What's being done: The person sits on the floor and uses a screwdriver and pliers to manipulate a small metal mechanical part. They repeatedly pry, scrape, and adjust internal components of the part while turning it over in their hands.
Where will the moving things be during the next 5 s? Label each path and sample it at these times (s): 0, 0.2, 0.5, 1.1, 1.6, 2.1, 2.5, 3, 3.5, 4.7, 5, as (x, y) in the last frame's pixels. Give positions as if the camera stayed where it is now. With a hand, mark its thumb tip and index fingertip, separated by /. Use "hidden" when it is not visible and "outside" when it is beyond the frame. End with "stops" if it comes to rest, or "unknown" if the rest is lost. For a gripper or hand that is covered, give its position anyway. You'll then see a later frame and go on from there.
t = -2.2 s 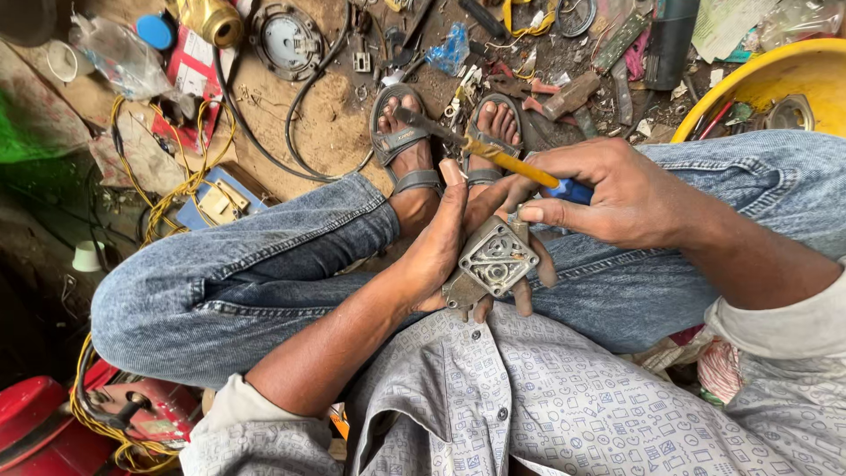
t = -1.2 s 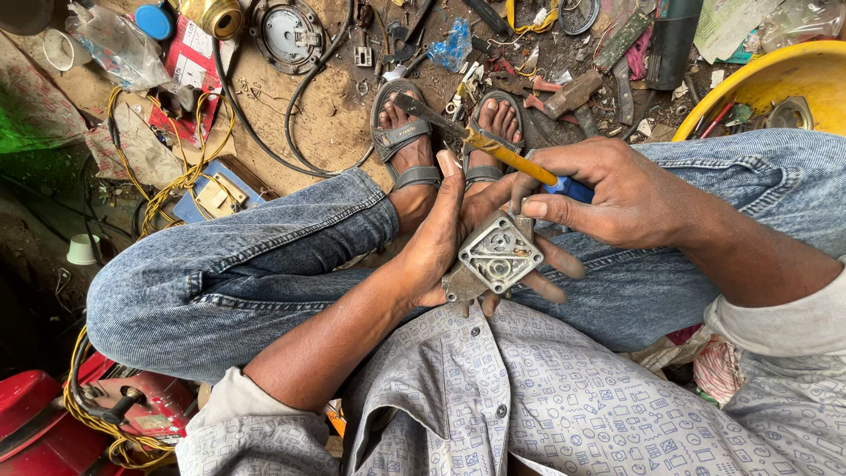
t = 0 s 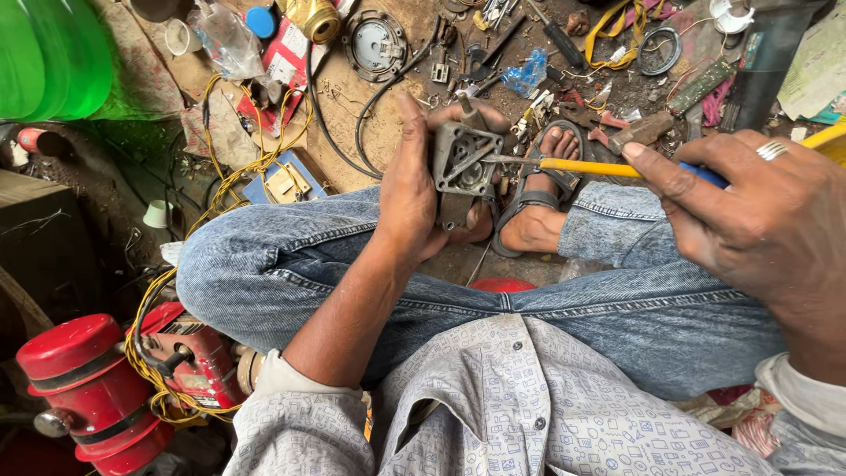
square grey metal part: (464, 164) (468, 168) (471, 174) (486, 199) (487, 197) (485, 199) (491, 203) (484, 194) (485, 173) (480, 191) (472, 177)
yellow and blue screwdriver: (601, 168) (603, 169) (605, 177) (612, 199) (608, 196) (624, 192) (652, 166) (630, 190) (608, 187) (591, 188) (605, 172)
left hand: (399, 100)/(491, 120) (411, 104)/(493, 134) (428, 113)/(488, 133) (462, 122)/(509, 161) (464, 126)/(510, 155) (459, 130)/(511, 158) (456, 128)/(515, 164) (446, 118)/(517, 152) (466, 135)/(497, 141) (438, 117)/(504, 149) (422, 114)/(495, 139)
right hand: (666, 192)/(630, 153) (685, 197)/(636, 154) (685, 197)/(640, 159) (682, 210)/(638, 174) (674, 209)/(632, 174) (684, 196)/(661, 169) (696, 174)/(692, 144) (687, 196)/(693, 174) (649, 209)/(654, 198) (650, 204)/(644, 188) (670, 193)/(667, 176)

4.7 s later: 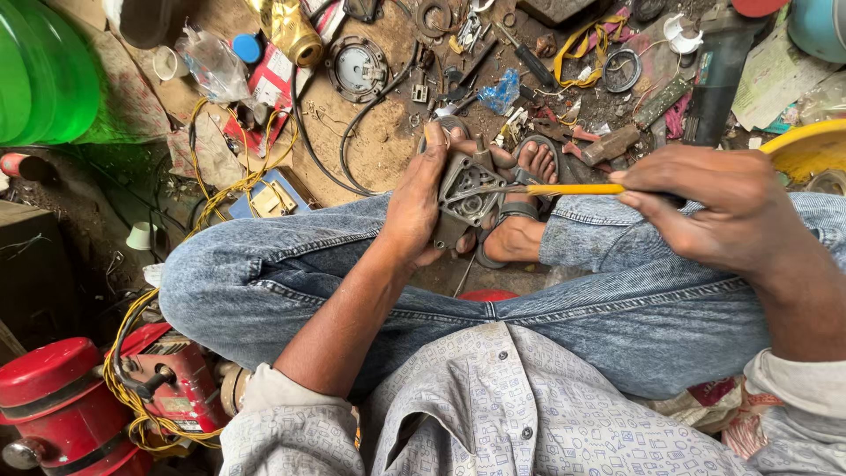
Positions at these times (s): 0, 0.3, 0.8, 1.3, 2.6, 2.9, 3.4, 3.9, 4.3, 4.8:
square grey metal part: (469, 193) (462, 180) (471, 171) (474, 177) (413, 145) (449, 175) (459, 183) (467, 197) (458, 194) (528, 244)
yellow and blue screwdriver: (575, 189) (587, 173) (553, 188) (568, 176) (582, 177) (581, 172) (574, 173) (576, 193) (614, 157) (585, 198)
left hand: (428, 123)/(491, 154) (413, 120)/(483, 143) (455, 145)/(470, 130) (453, 136)/(492, 156) (367, 106)/(413, 116) (407, 118)/(452, 133) (425, 125)/(480, 147) (441, 130)/(493, 156) (421, 119)/(485, 154) (506, 194)/(549, 216)
right hand: (631, 203)/(625, 188) (649, 191)/(645, 176) (602, 209)/(594, 188) (624, 192)/(606, 176) (638, 184)/(633, 173) (638, 185)/(628, 164) (630, 189)/(617, 170) (625, 211)/(612, 190) (639, 182)/(637, 153) (575, 237)/(559, 206)

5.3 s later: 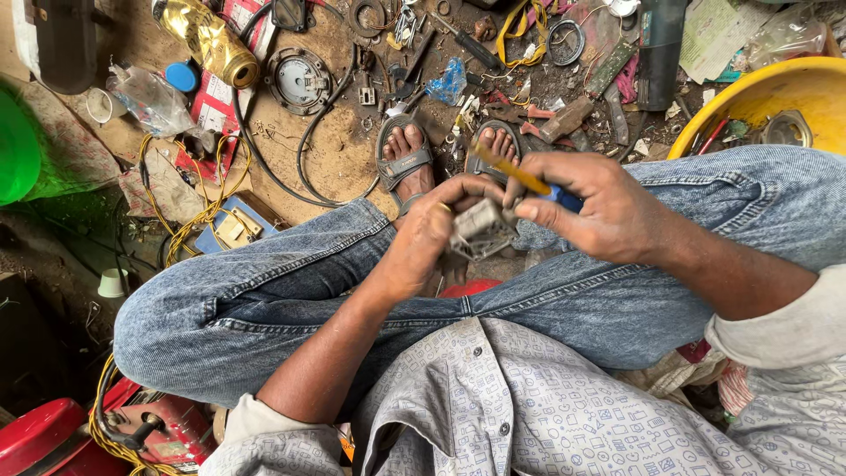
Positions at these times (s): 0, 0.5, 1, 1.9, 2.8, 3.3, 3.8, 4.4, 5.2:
square grey metal part: (481, 229) (487, 237) (471, 206) (376, 133) (366, 159) (396, 174) (394, 165) (382, 163) (380, 157)
yellow and blue screwdriver: (524, 177) (514, 154) (527, 133) (436, 94) stops
red-handled pliers: (524, 116) (524, 116) hidden hidden (489, 1) (514, 149) (496, 144) (488, 156) (489, 157)
left hand: (433, 222)/(499, 203) (448, 215)/(506, 206) (412, 179)/(476, 182) (344, 114)/(353, 123) (303, 133)/(387, 137) (364, 150)/(375, 153) (383, 150)/(378, 140) (385, 153)/(365, 138) (383, 151)/(366, 139)
right hand: (519, 217)/(514, 204) (526, 205)/(515, 196) (515, 182)/(506, 175) (514, 123)/(522, 94) (518, 48)/(544, 55) (538, 241)/(499, 192) (507, 211)/(484, 180) (496, 211)/(487, 187) (493, 208)/(494, 183)

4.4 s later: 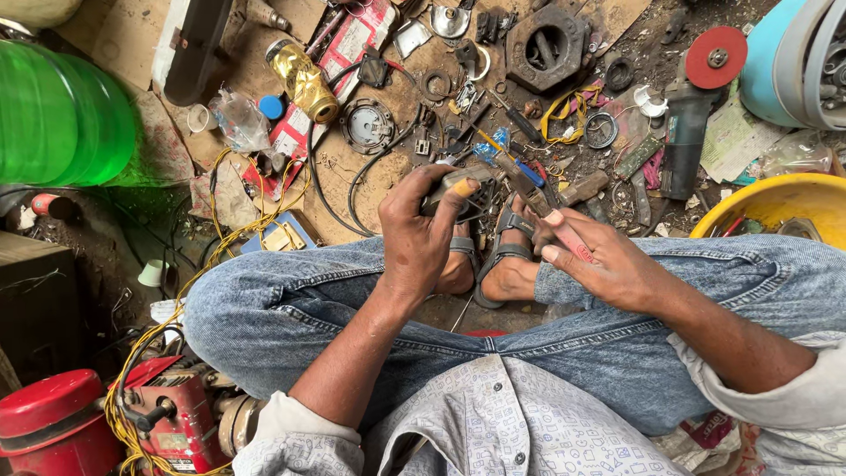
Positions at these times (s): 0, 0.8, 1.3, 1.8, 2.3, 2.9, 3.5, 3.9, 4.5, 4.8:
left hand: (471, 185)/(455, 170) (469, 183)/(454, 171) (466, 185)/(459, 175) (458, 177)/(473, 192) (464, 186)/(451, 171) (459, 182)/(462, 178) (441, 164)/(470, 192) (467, 180)/(472, 191) (471, 179)/(475, 185) (463, 174)/(474, 185)
right hand: (547, 255)/(540, 234) (544, 252)/(545, 232) (550, 240)/(561, 233) (562, 237)/(576, 211) (549, 252)/(542, 232) (563, 242)/(558, 218) (553, 244)/(557, 214) (552, 245)/(526, 231) (549, 254)/(530, 232) (549, 253)/(532, 224)

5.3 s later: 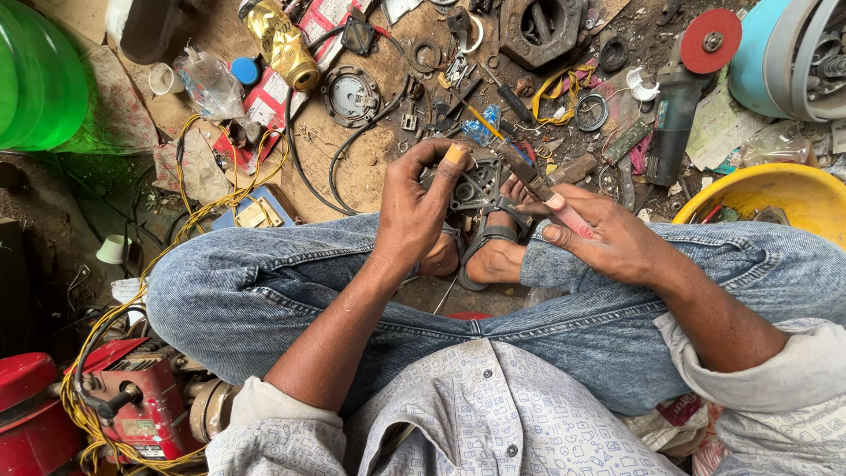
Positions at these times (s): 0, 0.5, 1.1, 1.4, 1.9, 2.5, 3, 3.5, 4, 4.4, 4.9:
square grey metal part: (475, 180) (491, 176) (490, 175) (480, 164) (490, 150) (503, 159) (529, 186) (518, 214) (510, 215) (489, 162) (490, 70)
red-handled pliers: (547, 194) (554, 180) (548, 177) (567, 161) (562, 174) (589, 163) (617, 141) (588, 146) (631, 130) (747, 82) (624, 161)
left hand: (462, 153)/(469, 159) (465, 155)/(485, 153) (459, 151)/(489, 147) (439, 142)/(478, 136) (400, 138)/(481, 121) (408, 169)/(486, 134) (535, 234)/(499, 150) (530, 248)/(526, 214) (523, 258)/(518, 197) (510, 182)/(491, 156) (502, 96)/(485, 56)
right hand: (542, 234)/(528, 211) (548, 225)/(552, 217) (551, 221)/(549, 218) (558, 211)/(548, 194) (549, 226)/(534, 198) (533, 233)/(540, 171) (563, 209)/(566, 171) (567, 194)/(547, 201) (591, 177)/(567, 176) (720, 143)/(747, 142) (590, 199)/(609, 183)

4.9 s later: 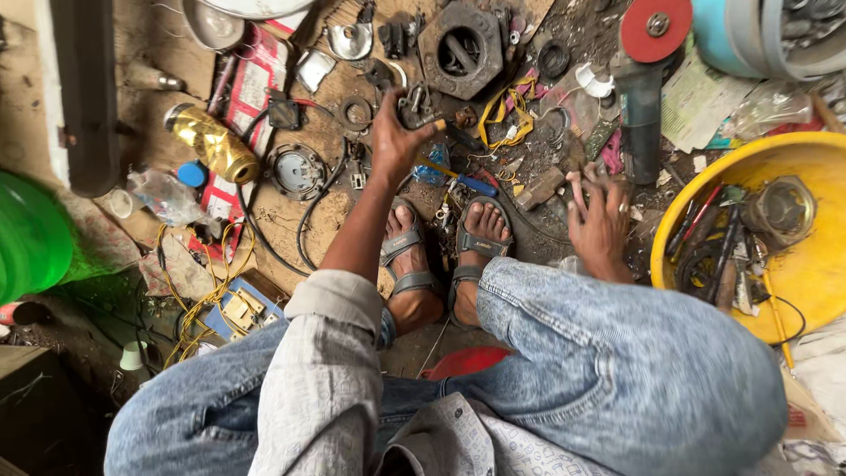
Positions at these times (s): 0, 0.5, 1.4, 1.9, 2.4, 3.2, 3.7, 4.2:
square grey metal part: (418, 106) (430, 105) (432, 109) (434, 105) (433, 103) (453, 160) (475, 190) (405, 335)
red-handled pliers: (586, 172) (575, 190) (575, 190) (575, 190) (575, 190) (575, 190) (586, 191) (780, 194)
rusty hammer: (543, 192) (541, 193) (451, 50) (441, 58) (451, 52) (503, 185) (498, 220) (498, 220)
left hand: (438, 131)/(410, 91) (440, 128)/(419, 96) (450, 123)/(428, 106) (452, 124)/(433, 112) (453, 121)/(434, 110) (412, 152)/(455, 147) (430, 183)/(478, 177) (383, 390)/(414, 295)
right hand: (566, 207)/(584, 185) (557, 230)/(573, 215) (485, 111)/(490, 80) (489, 119)/(491, 81) (482, 112)/(484, 76) (515, 213)/(523, 185) (561, 201)/(581, 183) (719, 183)/(736, 161)

